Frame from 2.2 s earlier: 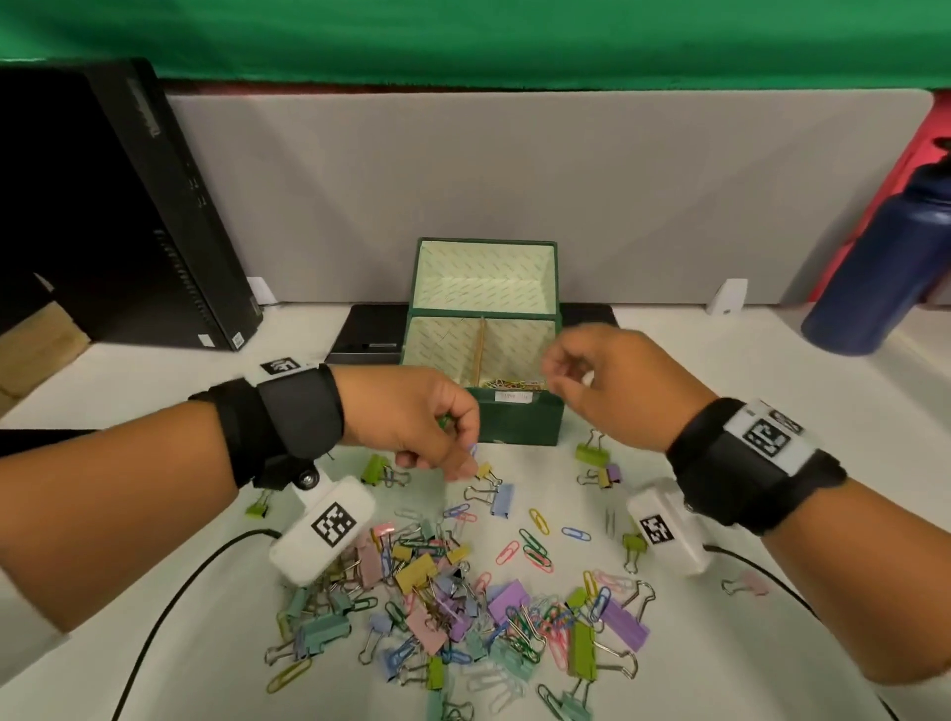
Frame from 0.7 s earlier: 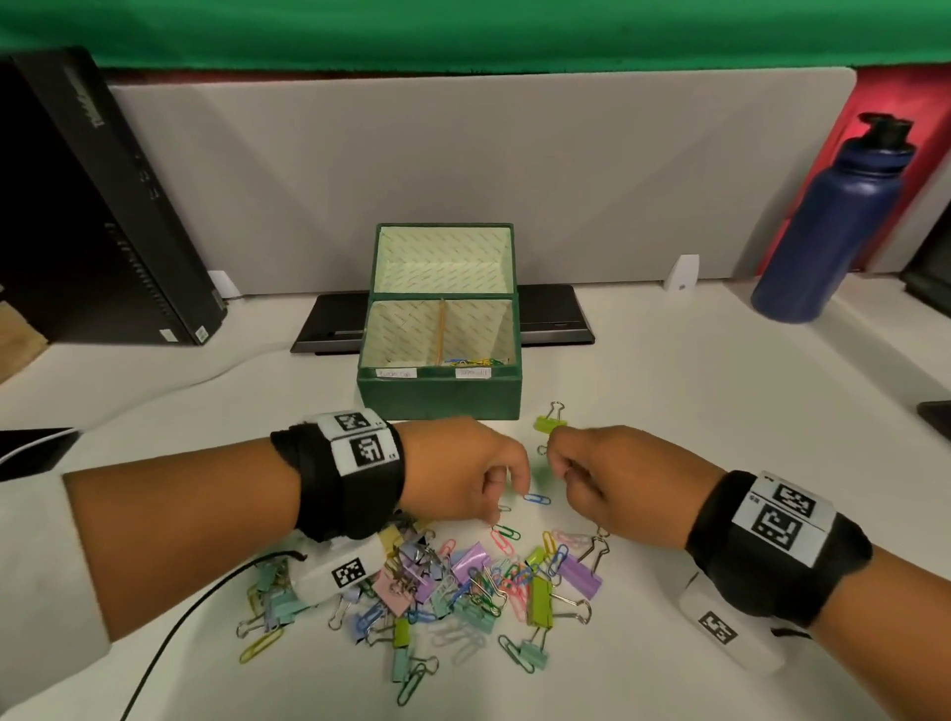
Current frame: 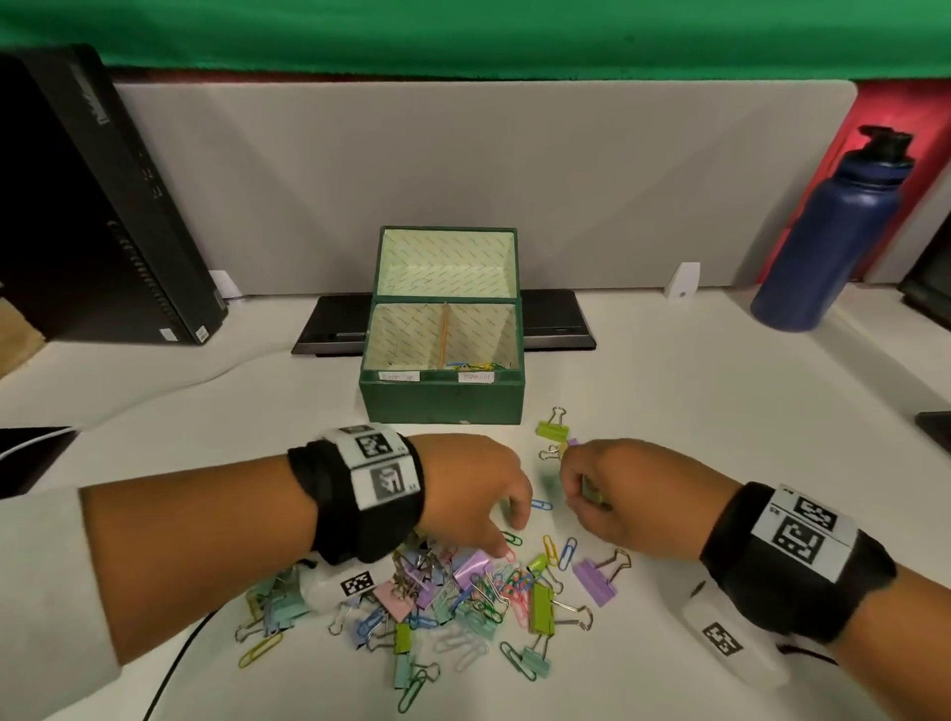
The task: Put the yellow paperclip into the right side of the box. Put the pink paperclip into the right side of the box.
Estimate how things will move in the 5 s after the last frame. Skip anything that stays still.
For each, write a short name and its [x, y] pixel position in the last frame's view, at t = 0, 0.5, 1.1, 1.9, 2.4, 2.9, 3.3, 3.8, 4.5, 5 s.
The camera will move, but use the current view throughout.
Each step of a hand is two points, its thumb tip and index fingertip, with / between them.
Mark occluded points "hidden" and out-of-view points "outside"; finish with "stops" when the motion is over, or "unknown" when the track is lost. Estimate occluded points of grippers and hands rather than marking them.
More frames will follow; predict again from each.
left hand: [516, 546]/[523, 526] [489, 515]/[485, 523] [493, 347]/[501, 339] [293, 561]/[317, 506] [264, 508]/[263, 510] [262, 593]/[272, 563] [260, 558]/[229, 564] [237, 557]/[225, 575] [246, 544]/[249, 553] [258, 561]/[259, 568]
right hand: [570, 501]/[575, 503] [500, 306]/[494, 316] [562, 478]/[544, 468] [497, 468]/[482, 479] [423, 485]/[413, 490] [438, 416]/[433, 398] [376, 486]/[383, 481] [365, 486]/[370, 479] [399, 435]/[379, 429] [380, 525]/[385, 515]

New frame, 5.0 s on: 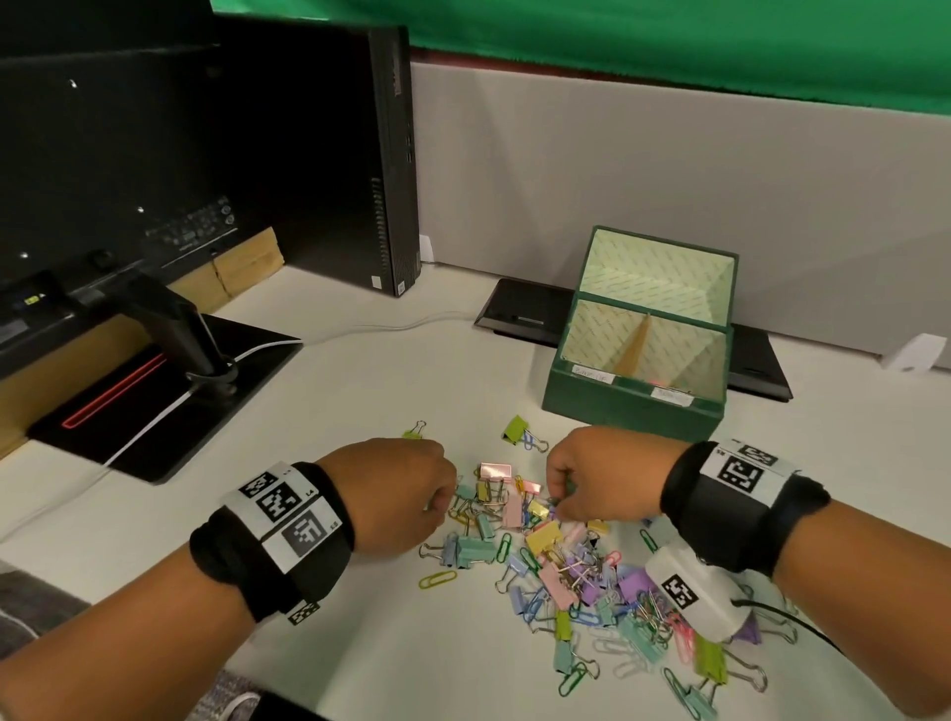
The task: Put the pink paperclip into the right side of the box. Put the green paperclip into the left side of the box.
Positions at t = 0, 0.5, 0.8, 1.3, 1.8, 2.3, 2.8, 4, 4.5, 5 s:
yellow paperclip: [719, 584] [719, 584] [719, 584] [719, 584] [719, 584] [699, 542] hidden [719, 501] [721, 447] hidden
white paperclip: hidden hidden hidden hidden hidden hidden hidden [491, 439] [565, 387] hidden
left hand: [445, 502]/[442, 508] [503, 427]/[514, 437] [640, 337]/[658, 350] [640, 352]/[660, 354] [460, 601]/[447, 554] [437, 534]/[476, 498] [460, 521]/[447, 495] [484, 434]/[479, 439] [559, 381]/[550, 396] [673, 347]/[684, 346]
right hand: [551, 508]/[555, 500] [659, 377]/[667, 380] [707, 338]/[708, 345] [723, 356]/[698, 343] [736, 561]/[679, 514] [710, 546]/[679, 522] [711, 540]/[719, 547] [723, 510]/[722, 512] [730, 466]/[722, 462] [739, 384]/[717, 374]

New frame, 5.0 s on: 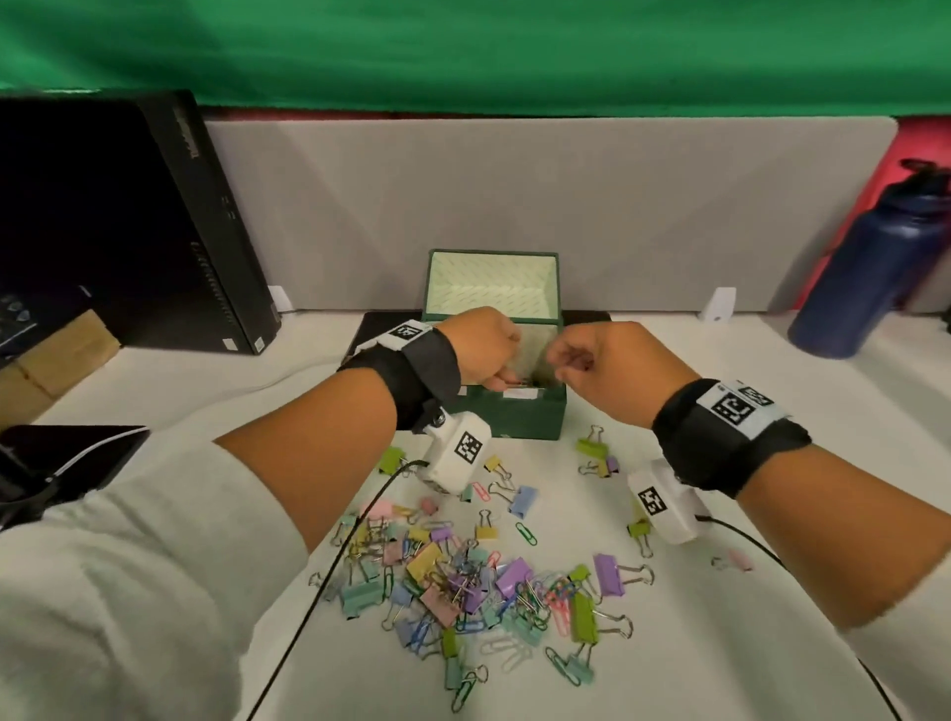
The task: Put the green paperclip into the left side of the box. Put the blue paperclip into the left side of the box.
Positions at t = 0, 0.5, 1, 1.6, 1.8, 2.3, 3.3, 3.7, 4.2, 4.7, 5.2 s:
pink paperclip: hidden hidden hidden [559, 568] [552, 538] [570, 523] hidden hidden hidden hidden hidden
left hand: [508, 348]/[522, 344] [509, 643]/[550, 582] [493, 525]/[507, 494] [522, 638]/[520, 570] [520, 569]/[520, 506] [544, 599]/[530, 589] [540, 585]/[533, 581] [535, 527]/[523, 526] [510, 350]/[514, 363] [444, 531]/[465, 519] [428, 584]/[442, 547]
right hand: [564, 369]/[546, 364] [604, 557]/[582, 542] [553, 568]/[525, 549] [558, 558]/[550, 556] [555, 532]/[555, 532] [579, 516]/[562, 523] [566, 574]/[552, 574] [571, 438]/[574, 437] [546, 343]/[528, 339] [624, 530]/[607, 534] [518, 596]/[499, 565]

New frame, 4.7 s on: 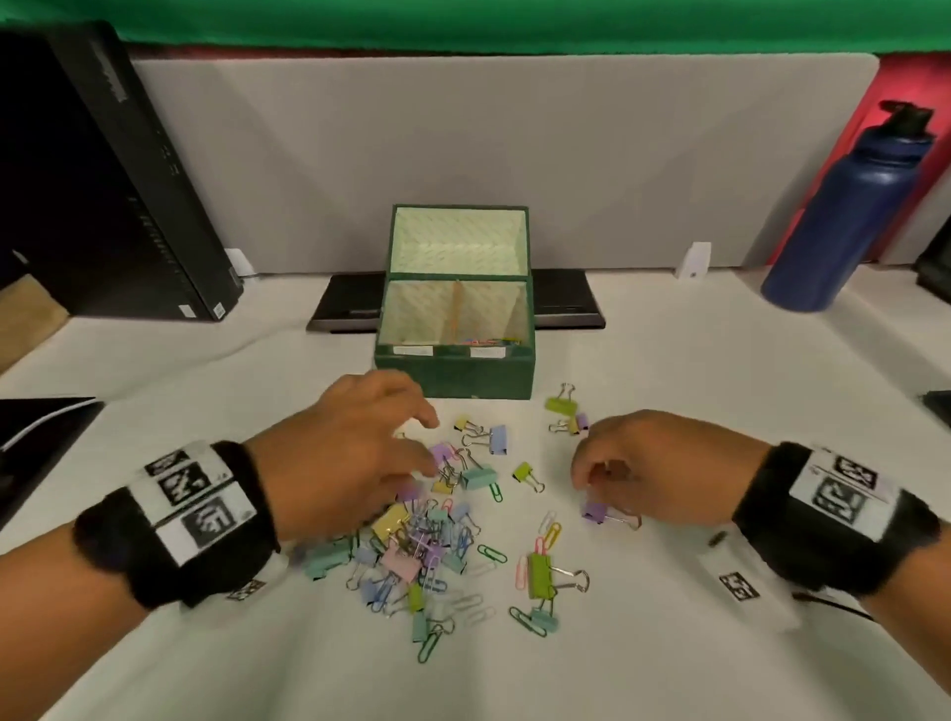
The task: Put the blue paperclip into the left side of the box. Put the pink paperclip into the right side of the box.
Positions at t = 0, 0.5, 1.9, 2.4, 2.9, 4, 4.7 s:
left hand: [409, 491]/[431, 479] [394, 543]/[409, 507] [387, 605]/[397, 555] [396, 591]/[397, 579] [347, 479]/[368, 477] [389, 508]/[381, 517] [483, 298]/[490, 297]
right hand: [591, 484]/[574, 489] [483, 551]/[466, 522] [450, 608]/[448, 570] [476, 587]/[482, 590] [451, 500]/[441, 516] [462, 489]/[455, 503] [509, 297]/[503, 299]

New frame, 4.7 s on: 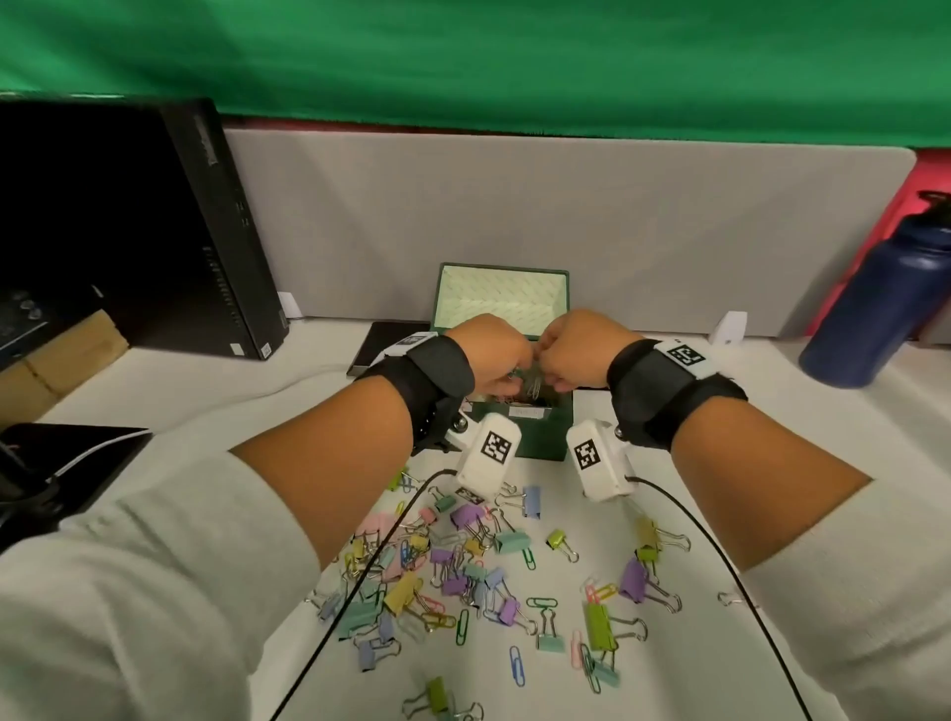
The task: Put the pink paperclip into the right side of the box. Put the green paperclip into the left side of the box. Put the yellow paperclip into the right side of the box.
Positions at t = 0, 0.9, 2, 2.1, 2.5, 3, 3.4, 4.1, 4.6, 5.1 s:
left hand: [523, 359]/[529, 358] [408, 567]/[418, 549] [355, 543]/[364, 539] [369, 544]/[380, 529] [405, 581]/[408, 574] [371, 548]/[413, 527] [367, 538]/[386, 547] [388, 573]/[384, 580] [478, 368]/[479, 384] [507, 395]/[521, 390]
right hand: [548, 359]/[541, 360] [542, 573]/[549, 585] [415, 585]/[424, 562] [414, 587]/[424, 567] [428, 543]/[426, 548] [458, 562]/[467, 553] [461, 577]/[435, 551] [464, 610]/[474, 611] [546, 368]/[525, 371] [574, 547]/[572, 549]

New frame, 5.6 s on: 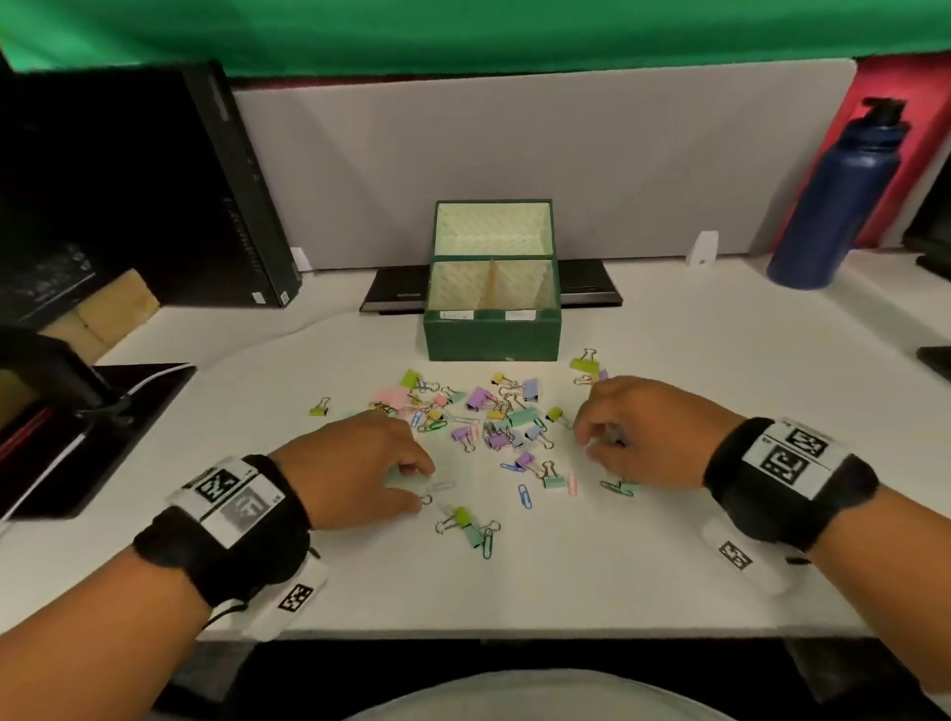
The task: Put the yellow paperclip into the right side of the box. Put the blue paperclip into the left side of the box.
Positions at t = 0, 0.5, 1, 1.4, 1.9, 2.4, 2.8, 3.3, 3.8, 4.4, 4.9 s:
green paperclip: [487, 543] [487, 543] [487, 543] [487, 543] [487, 543] [518, 477] [541, 426] [571, 362] [560, 257] hidden hidden
small lime green binder clip: [462, 517] [462, 517] [462, 517] [457, 520] [446, 488] [433, 453] [422, 421] stops
left hand: [427, 500]/[440, 466] [451, 488]/[455, 470] [449, 460]/[463, 468] [468, 533]/[479, 508] [451, 476]/[476, 455] [454, 495]/[448, 496] [398, 403]/[393, 409] [417, 412]/[417, 418] [402, 426]/[405, 427] [405, 428]/[398, 431] [424, 402]/[413, 396]
right hand: [588, 453]/[575, 445] [586, 496]/[573, 485] [581, 459]/[582, 467] [606, 452]/[615, 470] [586, 456]/[595, 460] [492, 541]/[473, 548] [498, 547]/[507, 545] [553, 345]/[557, 343] [541, 237]/[531, 241] [623, 370]/[618, 362] [584, 423]/[586, 424]

